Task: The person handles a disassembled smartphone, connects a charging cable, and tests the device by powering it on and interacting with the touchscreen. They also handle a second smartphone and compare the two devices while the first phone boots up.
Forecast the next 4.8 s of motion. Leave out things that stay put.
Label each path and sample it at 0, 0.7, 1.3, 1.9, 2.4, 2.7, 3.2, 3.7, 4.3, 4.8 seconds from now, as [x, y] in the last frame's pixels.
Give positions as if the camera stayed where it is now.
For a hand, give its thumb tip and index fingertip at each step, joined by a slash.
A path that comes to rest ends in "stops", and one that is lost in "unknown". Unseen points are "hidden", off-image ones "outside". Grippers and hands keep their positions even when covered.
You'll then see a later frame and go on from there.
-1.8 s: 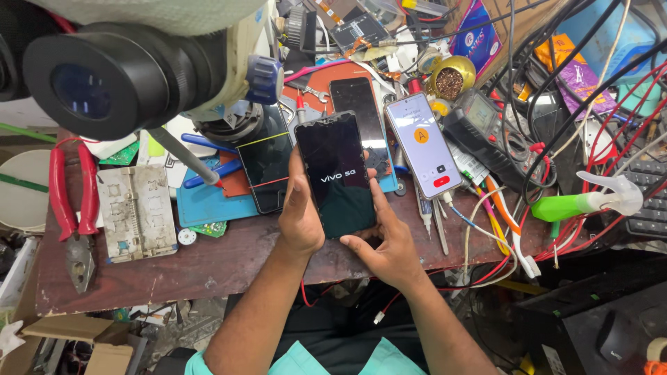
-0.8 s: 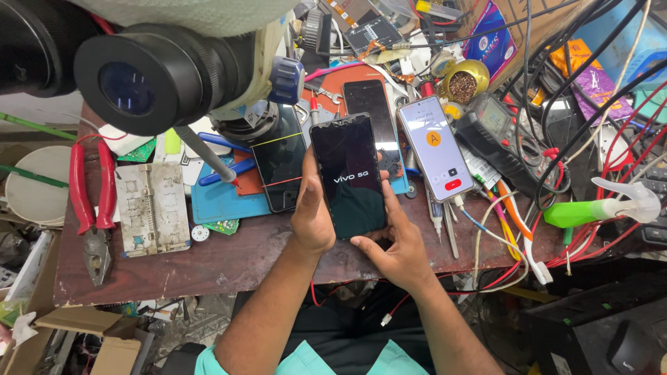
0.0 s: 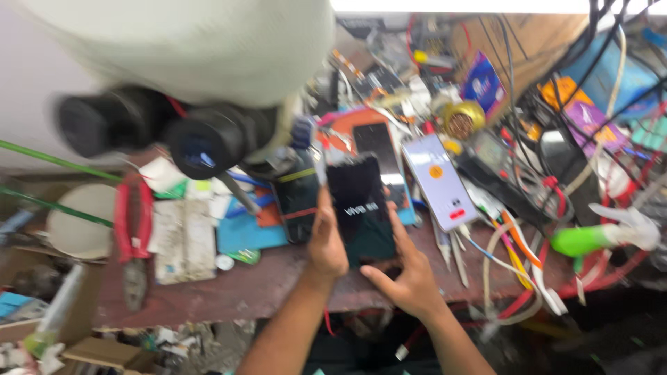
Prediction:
left hand: [323, 213]/[353, 170] [320, 215]/[350, 167] [333, 216]/[351, 169] [311, 197]/[354, 166] [373, 220]/[350, 171] [331, 195]/[335, 166] [348, 198]/[346, 168] [319, 210]/[353, 170] [314, 219]/[356, 171] [314, 218]/[359, 172]
right hand: [367, 270]/[395, 209] [367, 266]/[394, 207] [368, 268]/[395, 208] [368, 266]/[395, 205] [368, 267]/[396, 206] [368, 267]/[395, 206] [368, 268]/[393, 208] [374, 257]/[404, 210] [364, 248]/[384, 195] [402, 232]/[414, 187]

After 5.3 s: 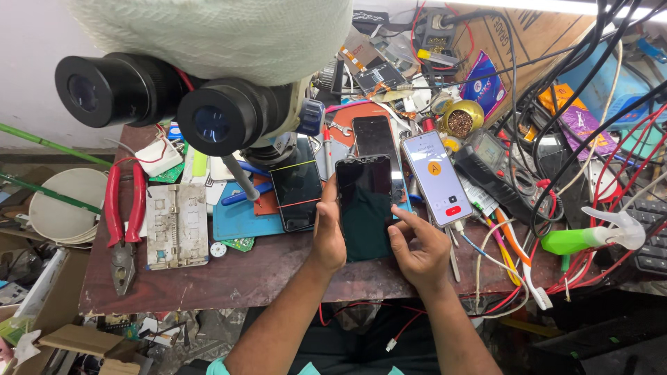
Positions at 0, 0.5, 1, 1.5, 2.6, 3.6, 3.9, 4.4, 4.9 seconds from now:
black Vivo smartphone with back cover removed: [366, 207] [369, 209] [365, 221] [362, 224] [366, 225] [361, 212] [358, 212] [335, 217] [357, 223]
left hand: [318, 205]/[354, 163] [332, 205]/[358, 165] [365, 218]/[361, 173] [359, 222]/[361, 176] [366, 224]/[359, 163] [349, 212]/[346, 159] [334, 208]/[344, 157] [321, 222]/[341, 165] [329, 206]/[392, 203]
right hand: [392, 228]/[397, 207] [397, 227]/[402, 207] [400, 222]/[392, 215] [396, 225]/[383, 209] [390, 235]/[385, 209] [476, 217]/[499, 192] [473, 218]/[500, 191] [466, 219]/[497, 193] [439, 223]/[463, 200]

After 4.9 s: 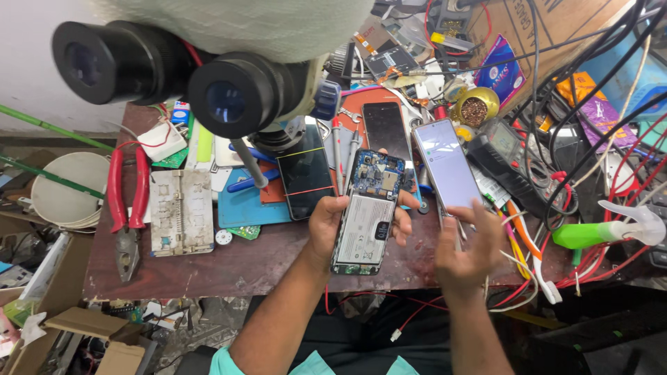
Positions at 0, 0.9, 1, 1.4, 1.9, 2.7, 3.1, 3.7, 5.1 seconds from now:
black Vivo smartphone with back cover removed: [368, 213] [366, 219] [365, 220] [365, 220] [362, 216] [353, 207] [366, 215] [369, 216] [358, 193]
small dark SIM tray: hidden [419, 193] [418, 194] [420, 192] [422, 191] [401, 199] hidden hidden hidden
left hand: [339, 195]/[404, 193] [330, 207]/[397, 167] [330, 207]/[396, 166] [331, 207]/[396, 172] [325, 202]/[383, 157] [317, 197]/[375, 156] [340, 210]/[382, 169] [360, 225]/[378, 154] [371, 211]/[383, 176]
right hand: [451, 215]/[478, 191] [429, 200]/[452, 171] [428, 204]/[453, 173] [429, 201]/[457, 173] [440, 198]/[452, 178] [406, 203]/[406, 192] [390, 202]/[397, 195] [395, 206]/[401, 192] [376, 241]/[383, 205]

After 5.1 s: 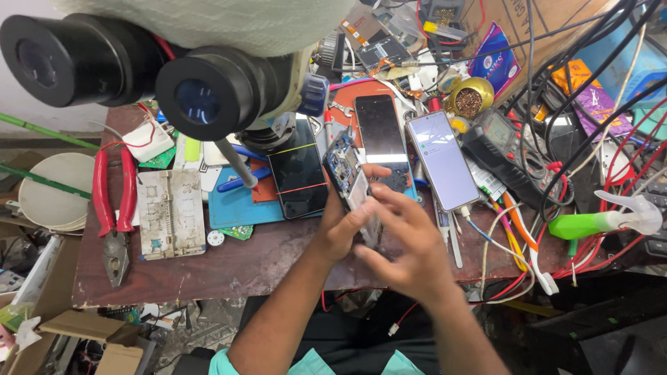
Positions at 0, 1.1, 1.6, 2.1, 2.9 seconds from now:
left hand: [366, 208]/[378, 171] [346, 192]/[366, 167] [340, 189]/[372, 170] stops
right hand: [372, 239]/[378, 202] [404, 198]/[364, 184] [400, 199]/[353, 222] [399, 203]/[351, 224] [410, 198]/[361, 201]

